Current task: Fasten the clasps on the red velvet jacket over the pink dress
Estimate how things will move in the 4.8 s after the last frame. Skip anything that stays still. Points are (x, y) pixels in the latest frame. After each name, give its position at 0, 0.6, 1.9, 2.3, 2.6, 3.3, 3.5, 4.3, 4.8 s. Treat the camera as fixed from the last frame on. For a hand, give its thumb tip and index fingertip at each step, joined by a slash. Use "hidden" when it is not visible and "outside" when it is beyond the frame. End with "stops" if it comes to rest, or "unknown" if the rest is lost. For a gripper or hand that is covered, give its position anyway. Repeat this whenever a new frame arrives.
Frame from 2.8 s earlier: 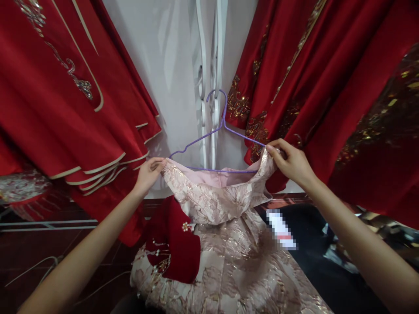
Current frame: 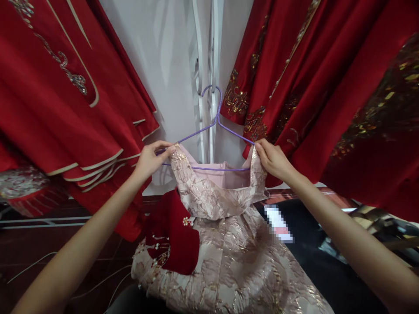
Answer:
pink brocade dress: (228, 240) (226, 242) (220, 257) stops
red velvet jacket: (174, 234) (165, 225) (203, 149) (211, 148) (218, 148) (216, 156) (212, 156) (212, 174) (215, 174)
purple wire hanger: (216, 135) (219, 135) (217, 124) stops
left hand: (176, 150)/(172, 146) (166, 195)/(169, 189) (183, 118)/(183, 119) (179, 116)/(181, 118) (172, 141)/(175, 133) (172, 161)/(167, 154) (194, 157)/(190, 156) (207, 168)/(205, 165) (209, 173)/(212, 169)
right hand: (256, 146)/(253, 151) (260, 145)/(257, 149) (237, 141)/(237, 136) (265, 135)/(259, 125) (293, 132)/(282, 129) (272, 173)/(270, 163) (234, 182)/(235, 170) (217, 173)/(218, 171) (219, 168)/(220, 167)

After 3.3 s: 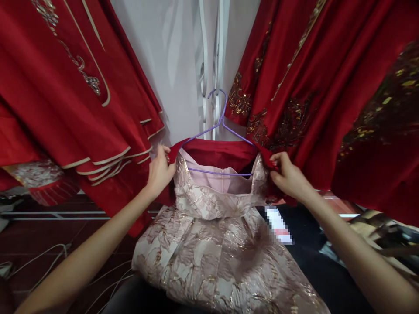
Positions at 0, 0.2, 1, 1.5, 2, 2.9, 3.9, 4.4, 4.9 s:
red velvet jacket: (218, 155) (214, 155) (214, 171) stops
left hand: (176, 159)/(171, 152) (197, 155)/(193, 154) (209, 166)/(207, 164) (211, 171)/(214, 167) (218, 169)/(215, 170) (219, 169)/(219, 170) (219, 168)/(219, 169) (204, 182)/(207, 173) (208, 194)/(209, 179)
right hand: (272, 173)/(270, 163) (235, 180)/(236, 169) (218, 171)/(219, 169) (220, 166)/(222, 166) (222, 167)/(223, 164) (222, 163)/(222, 160) (221, 165)/(222, 160) (215, 187)/(218, 172) (220, 184)/(226, 171)

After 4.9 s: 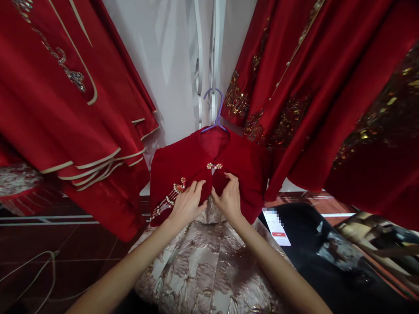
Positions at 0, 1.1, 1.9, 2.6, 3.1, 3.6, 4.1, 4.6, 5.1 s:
left hand: (204, 198)/(205, 183) (209, 193)/(207, 197) (184, 185)/(180, 184) (186, 187)/(186, 184) (190, 187)/(188, 182) (188, 186)/(188, 183) (183, 186)/(182, 182) (177, 209)/(176, 206) (201, 208)/(200, 203)
right hand: (217, 188)/(223, 175) (208, 207)/(214, 197) (187, 187)/(187, 185) (191, 184)/(189, 181) (192, 183)/(188, 181) (193, 183)/(192, 181) (200, 184)/(196, 182) (219, 208)/(219, 204) (218, 205)/(221, 200)

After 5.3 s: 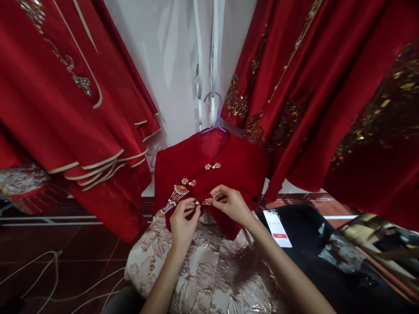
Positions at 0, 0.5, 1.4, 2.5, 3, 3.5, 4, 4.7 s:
left hand: (198, 206)/(195, 201) (199, 206)/(196, 208) (201, 207)/(199, 208) (200, 209)/(199, 210) (201, 212)/(198, 210) (200, 211)/(199, 208) (201, 215)/(201, 212) (204, 212)/(200, 211)
right hand: (208, 200)/(211, 196) (205, 200)/(207, 194) (208, 199)/(211, 194) (205, 205)/(203, 198) (204, 204)/(202, 196) (205, 204)/(204, 196) (219, 203)/(218, 196) (207, 213)/(207, 210)

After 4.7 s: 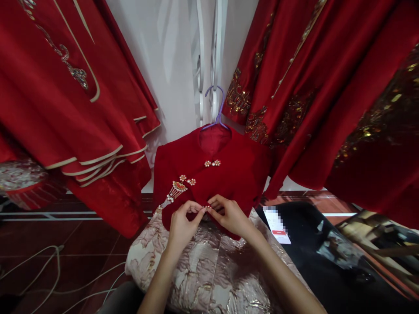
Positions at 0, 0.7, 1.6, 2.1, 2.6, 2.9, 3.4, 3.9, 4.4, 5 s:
pink brocade dress: (211, 266) (211, 266) (211, 266) (211, 266) (211, 266) (211, 266) (215, 256) (221, 244) stops
red velvet jacket: (211, 177) (210, 179) (212, 180) (213, 181) (214, 175) (217, 147) (204, 155) (172, 228) stops
left hand: (204, 208)/(201, 208) (189, 179)/(192, 181) (216, 166)/(216, 161) (215, 166)/(216, 168) (182, 161)/(187, 139) (158, 144)/(159, 135) (156, 158)/(154, 160) (176, 220)/(187, 216) (179, 146)/(178, 147) (159, 160)/(154, 167)
right hand: (208, 209)/(208, 206) (213, 213)/(210, 209) (236, 219)/(233, 215) (244, 199)/(242, 196) (226, 161)/(236, 152) (258, 150)/(262, 138) unknown

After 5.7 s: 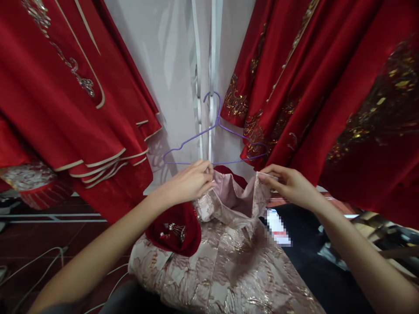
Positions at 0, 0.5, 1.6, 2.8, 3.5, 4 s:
pink brocade dress: (223, 251) (223, 245) (222, 242) (219, 240) stops
left hand: (217, 183)/(210, 188) (211, 183)/(207, 188) (215, 177)/(211, 182) (162, 167)/(161, 166) (178, 146)/(179, 145) (188, 196)/(174, 198)
right hand: (260, 178)/(258, 179) (272, 156)/(271, 156) (257, 147)/(257, 147) (256, 145)/(254, 145) (253, 146)/(252, 151) (250, 147)/(250, 153)

